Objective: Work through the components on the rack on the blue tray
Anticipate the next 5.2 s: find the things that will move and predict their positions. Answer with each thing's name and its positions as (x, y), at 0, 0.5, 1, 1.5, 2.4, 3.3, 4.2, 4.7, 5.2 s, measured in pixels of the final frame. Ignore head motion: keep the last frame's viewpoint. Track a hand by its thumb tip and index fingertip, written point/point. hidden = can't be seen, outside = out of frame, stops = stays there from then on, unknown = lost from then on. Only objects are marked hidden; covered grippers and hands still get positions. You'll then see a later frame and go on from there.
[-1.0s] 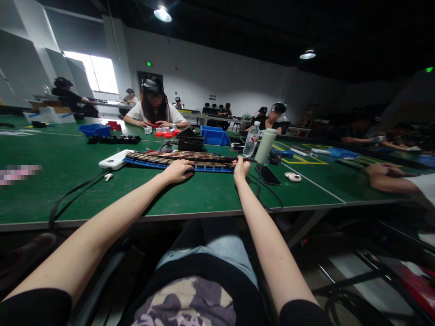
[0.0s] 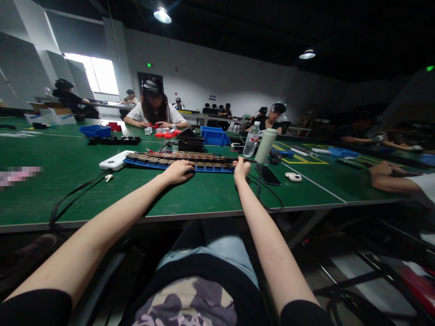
left hand: (192, 174)/(195, 173) (192, 174)/(194, 172) (192, 174)/(195, 172) (192, 174)/(195, 172) (192, 174)/(195, 172) (205, 169)/(206, 166) (204, 174)/(205, 170) stops

